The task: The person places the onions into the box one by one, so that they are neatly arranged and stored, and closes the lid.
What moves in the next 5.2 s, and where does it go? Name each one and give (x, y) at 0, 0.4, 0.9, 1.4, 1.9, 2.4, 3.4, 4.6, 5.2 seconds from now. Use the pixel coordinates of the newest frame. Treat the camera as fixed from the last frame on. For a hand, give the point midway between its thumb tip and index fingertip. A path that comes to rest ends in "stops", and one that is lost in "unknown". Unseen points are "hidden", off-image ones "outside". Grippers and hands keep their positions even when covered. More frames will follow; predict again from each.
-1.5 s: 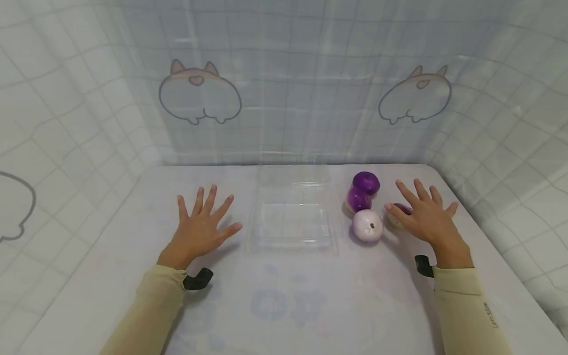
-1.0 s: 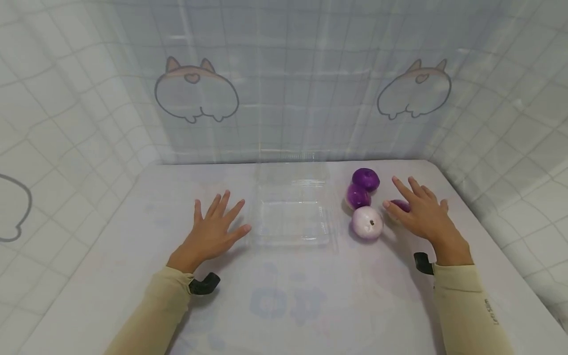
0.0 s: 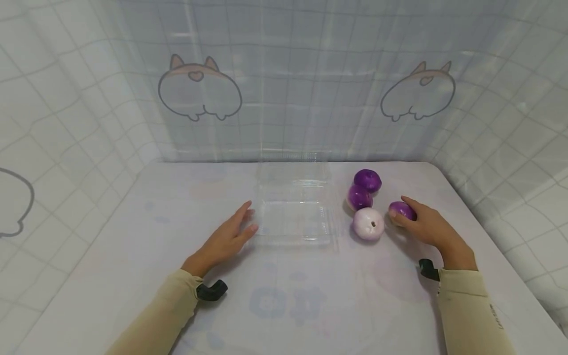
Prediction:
small cream and purple onion: (401, 213) (402, 214) (401, 210) (402, 207) (404, 203) (409, 199) (399, 195) (373, 201) (359, 203)
right hand: (392, 207) (393, 208) (395, 203) (401, 199) (407, 191) (409, 187) (401, 186) (375, 193) (357, 191)

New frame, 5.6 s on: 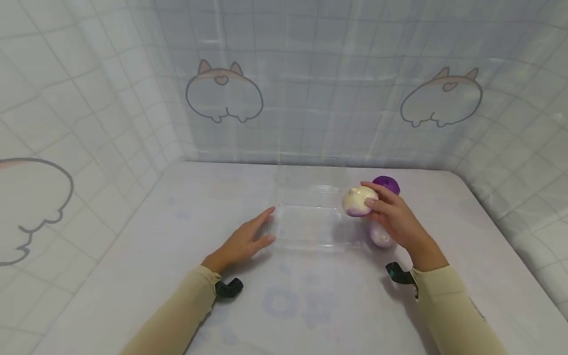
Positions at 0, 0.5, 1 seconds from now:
small cream and purple onion: (359, 202) (344, 201) (331, 195)
right hand: (357, 193) (340, 194) (325, 187)

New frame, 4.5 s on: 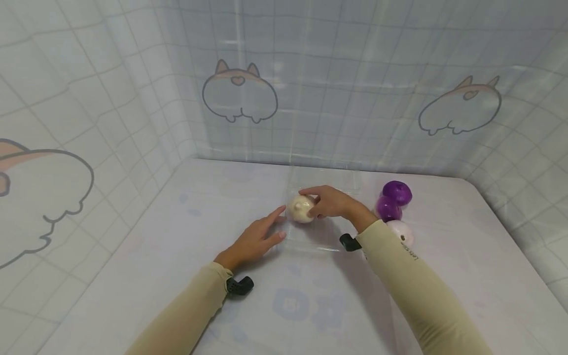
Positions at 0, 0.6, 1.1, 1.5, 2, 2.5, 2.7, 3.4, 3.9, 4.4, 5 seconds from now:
right hand: (297, 205) (301, 205) (302, 207) (301, 208) (303, 207) (304, 208) (304, 208) (306, 203) (306, 205) (315, 202) (324, 201)

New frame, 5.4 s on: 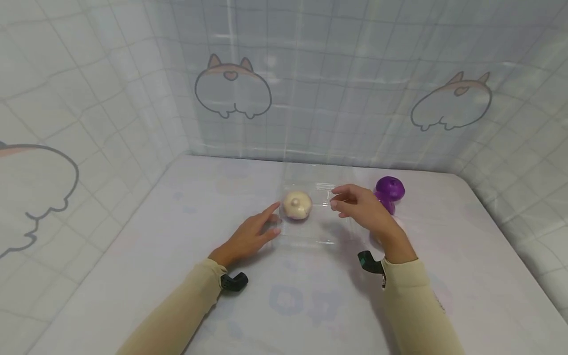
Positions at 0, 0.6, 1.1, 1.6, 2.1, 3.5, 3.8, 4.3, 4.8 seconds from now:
large purple and white onion: (391, 230) (391, 230) (391, 230) (391, 230) (391, 230) (392, 230) (392, 230) (397, 218) (393, 209)
right hand: (324, 200) (352, 205) (382, 201) (398, 203) (397, 214) (393, 224) (393, 223) (400, 214) (395, 202)

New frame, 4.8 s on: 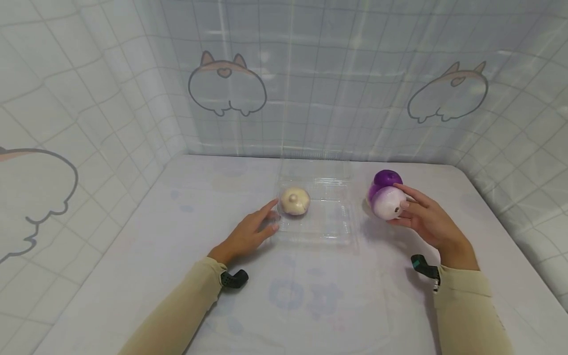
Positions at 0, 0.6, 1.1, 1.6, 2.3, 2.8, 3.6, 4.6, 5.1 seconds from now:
large purple and white onion: (389, 203) (385, 200) (381, 201) (383, 200) (387, 200) (387, 198) (383, 199) (371, 194) (365, 194)
right hand: (392, 196) (388, 194) (385, 195) (389, 191) (389, 191) (389, 192) (384, 192) (372, 190) (364, 190)

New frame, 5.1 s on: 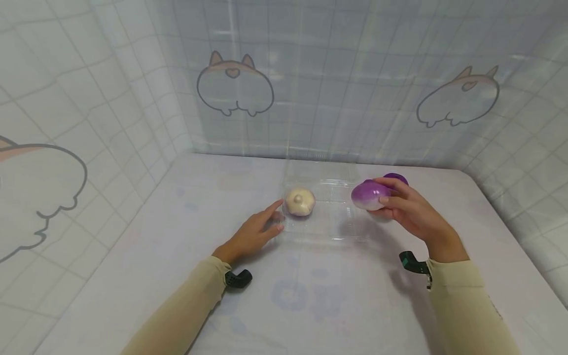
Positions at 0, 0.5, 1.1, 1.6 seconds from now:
large purple and white onion: (371, 195) (360, 198) (351, 194) (350, 190)
right hand: (370, 192) (357, 194) (348, 187) (345, 179)

